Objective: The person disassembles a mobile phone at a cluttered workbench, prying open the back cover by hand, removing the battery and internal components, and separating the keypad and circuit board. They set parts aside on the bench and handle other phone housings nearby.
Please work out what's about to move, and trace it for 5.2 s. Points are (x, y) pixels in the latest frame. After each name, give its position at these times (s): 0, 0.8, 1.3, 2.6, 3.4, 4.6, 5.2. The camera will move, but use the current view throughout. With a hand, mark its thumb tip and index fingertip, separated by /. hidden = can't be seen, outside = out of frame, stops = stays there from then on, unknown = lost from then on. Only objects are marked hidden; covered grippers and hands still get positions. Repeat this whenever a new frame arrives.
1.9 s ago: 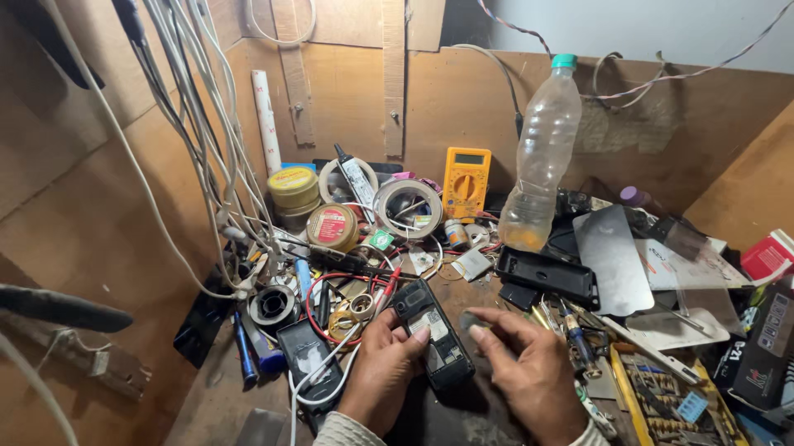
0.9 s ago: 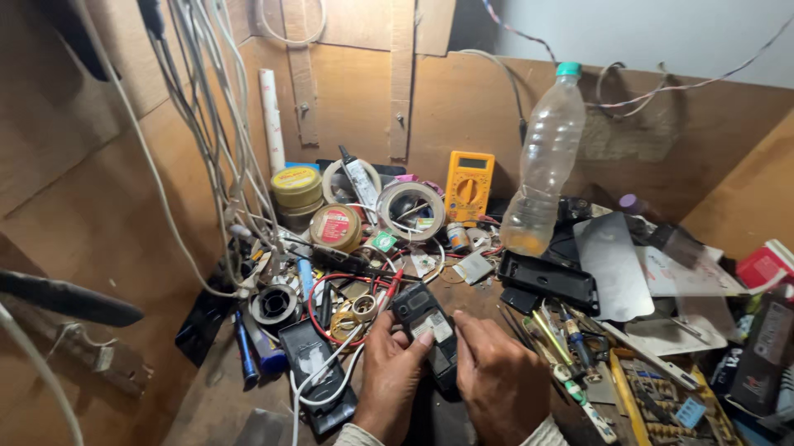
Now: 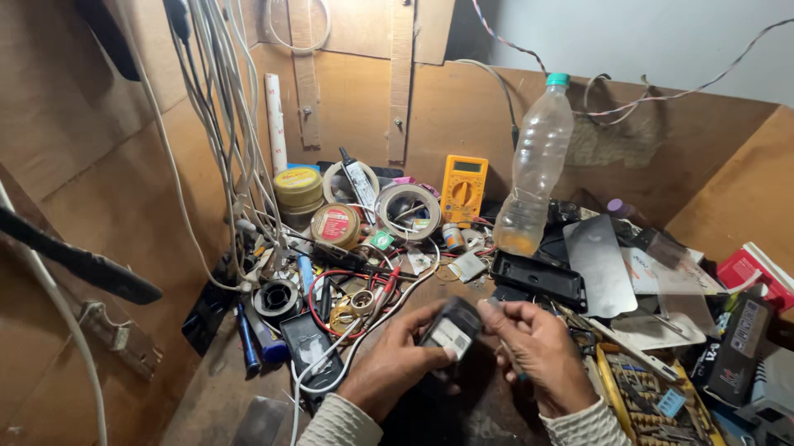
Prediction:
black keypad phone with blue circuit board: (449, 337) (438, 318) (433, 319) (440, 321) (438, 319) (439, 324) (443, 324)
black phone rear housing frame: (449, 334) (438, 318) (433, 319) (440, 321) (441, 316) (452, 306) (483, 298)
flat metal pry tool with blue and yellow label: (509, 344) (485, 302) (450, 292) (480, 308) (497, 306) stops
left hand: (450, 357)/(455, 310) (427, 311)/(411, 280) (429, 311)/(414, 280) (427, 309)/(413, 281) (394, 285)/(420, 283) (408, 296)/(415, 281) (416, 295)/(414, 282)
right hand: (488, 308)/(490, 319) (482, 303)/(484, 285) (449, 293)/(449, 280) (475, 304)/(472, 299) (440, 349)/(474, 318) (463, 333)/(465, 319) (499, 312)/(492, 319)

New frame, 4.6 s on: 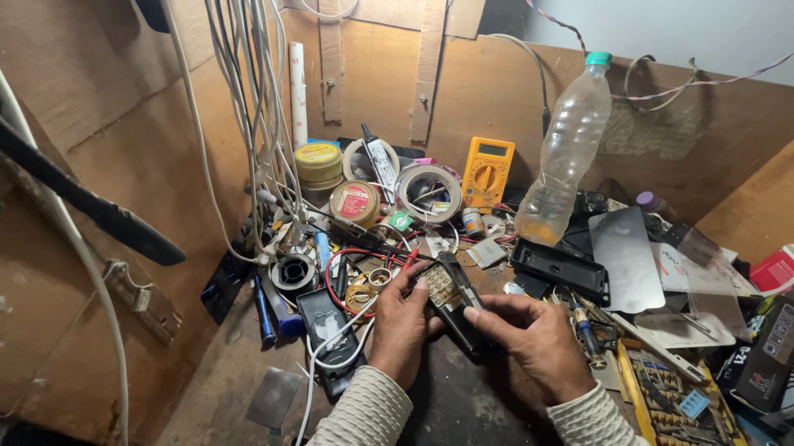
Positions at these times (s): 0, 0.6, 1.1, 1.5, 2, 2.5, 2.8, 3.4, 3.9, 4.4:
black phone rear housing frame: (466, 292) (499, 286) (481, 292) (472, 301) (463, 304) (461, 305) (464, 302) (461, 306) (458, 304) (454, 300)
left hand: (423, 280)/(429, 265) (431, 280)/(429, 267) (454, 299)/(439, 283) (440, 293)/(429, 280) (415, 276)/(432, 282) (416, 277)/(431, 265) (414, 276)/(430, 266) (412, 274)/(430, 267) (426, 276)/(431, 271) (431, 283)/(422, 265)
right hand: (476, 320)/(479, 307) (514, 302)/(506, 308) (491, 319)/(492, 309) (471, 327)/(491, 308) (460, 331)/(482, 304) (459, 333)/(479, 302) (460, 328)/(484, 298) (458, 331)/(479, 299) (454, 331)/(479, 299) (486, 317)/(480, 312)

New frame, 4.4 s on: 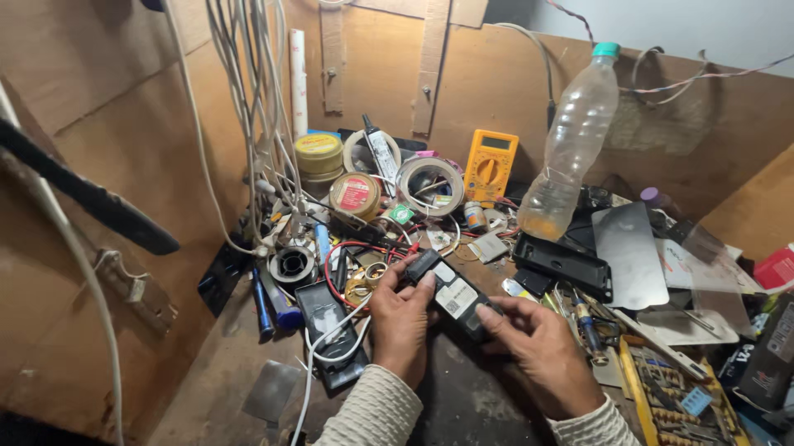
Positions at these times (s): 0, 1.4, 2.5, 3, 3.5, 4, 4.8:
black keypad phone with blue circuit board: (454, 296) (452, 294) (455, 304) (449, 303) (437, 297) (434, 298) (430, 299)
black phone rear housing frame: (454, 295) (453, 293) (455, 301) (449, 301) (437, 294) (434, 298) (430, 299)
flat metal pry tool with blue and yellow label: (521, 295) (521, 295) hidden hidden hidden (524, 301) (482, 295)
left hand: (431, 278)/(422, 259) (430, 279)/(417, 260) (468, 316)/(452, 261) (469, 327)/(462, 271) (465, 311)/(454, 274) (431, 288)/(424, 268) (425, 289)/(410, 250)
right hand: (487, 312)/(480, 307) (461, 329)/(470, 315) (488, 293)/(475, 279) (474, 299)/(474, 274) (464, 289)/(460, 270) (522, 304)/(537, 305) (470, 296)/(474, 275)

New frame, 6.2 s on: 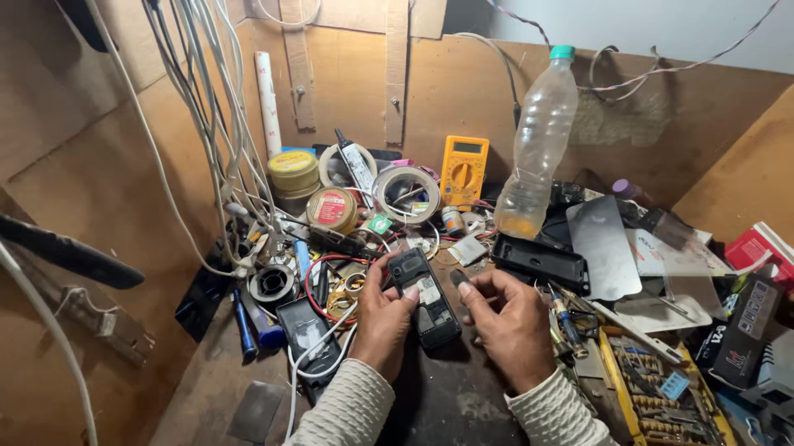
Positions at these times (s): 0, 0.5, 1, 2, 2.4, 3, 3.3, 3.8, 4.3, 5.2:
black phone rear housing frame: (424, 299) (426, 299) (428, 300) (426, 300) (424, 300) (424, 300) (426, 299) (431, 295) (435, 298) (541, 264)
flat metal pry tool with blue and yellow label: (465, 286) (461, 295) (458, 294) (471, 296) (468, 308) (478, 326) (482, 335) (500, 343) (522, 353) (522, 353)
left hand: (418, 289)/(403, 254) (419, 290)/(403, 255) (421, 290)/(404, 254) (417, 292)/(407, 261) (414, 291)/(409, 266) (416, 291)/(408, 269) (416, 290)/(409, 267) (407, 273)/(407, 272) (393, 275)/(405, 272) (412, 289)/(409, 261)
right hand: (463, 287)/(464, 290) (456, 301)/(457, 280) (458, 300)/(460, 279) (473, 302)/(472, 289) (462, 319)/(462, 300) (462, 315)/(461, 295) (467, 318)/(455, 308) (430, 334)/(467, 297) (429, 332)/(465, 309) (540, 286)/(572, 264)

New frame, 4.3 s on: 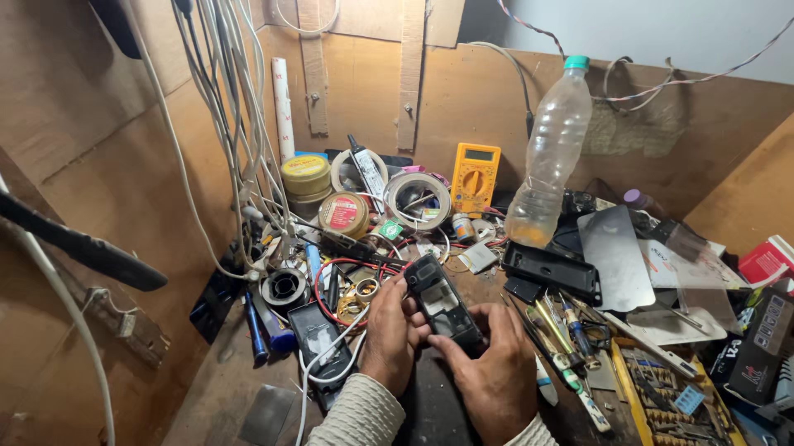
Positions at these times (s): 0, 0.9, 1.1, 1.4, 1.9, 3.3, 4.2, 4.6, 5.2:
black keypad phone with blue circuit board: (440, 312) (442, 311) (442, 312) (439, 313) (437, 312) (429, 319) (426, 323) stops
black phone rear housing frame: (444, 305) (551, 273) stops
left hand: (401, 281)/(413, 278) (420, 295)/(417, 267) (414, 300)/(411, 267) (412, 298)/(408, 269) (413, 292)/(413, 268) (427, 299)/(413, 268) stops
right hand: (437, 339)/(473, 317) (549, 295)/(582, 274) (457, 334)/(478, 312) (439, 355)/(465, 315) (433, 356)/(463, 306) (453, 304)/(442, 290) (450, 319)/(431, 293) (445, 319)/(427, 293) (446, 313)/(431, 294)

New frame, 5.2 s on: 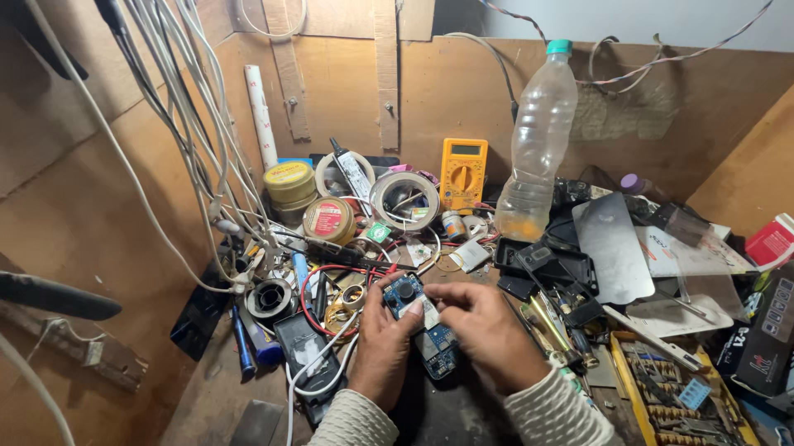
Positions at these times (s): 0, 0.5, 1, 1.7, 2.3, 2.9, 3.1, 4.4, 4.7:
black keypad phone with blue circuit board: (422, 326) (434, 331) (447, 337) (449, 343) (440, 334) (438, 333) (440, 333) (448, 327) (443, 323)
left hand: (420, 306)/(405, 274) (434, 310)/(424, 277) (445, 316)/(435, 275) (449, 321)/(442, 286) (435, 310)/(428, 276) (438, 303)/(421, 283) (441, 305)/(423, 284) (433, 300)/(436, 295) (431, 296)/(439, 285)
right hand: (443, 313)/(429, 294) (456, 290)/(442, 286) (459, 282)/(446, 291) (457, 287)/(451, 292) (483, 290)/(470, 291) (450, 316)/(458, 317) (449, 319)/(461, 318) (478, 309)/(475, 305) (459, 345)/(457, 329)

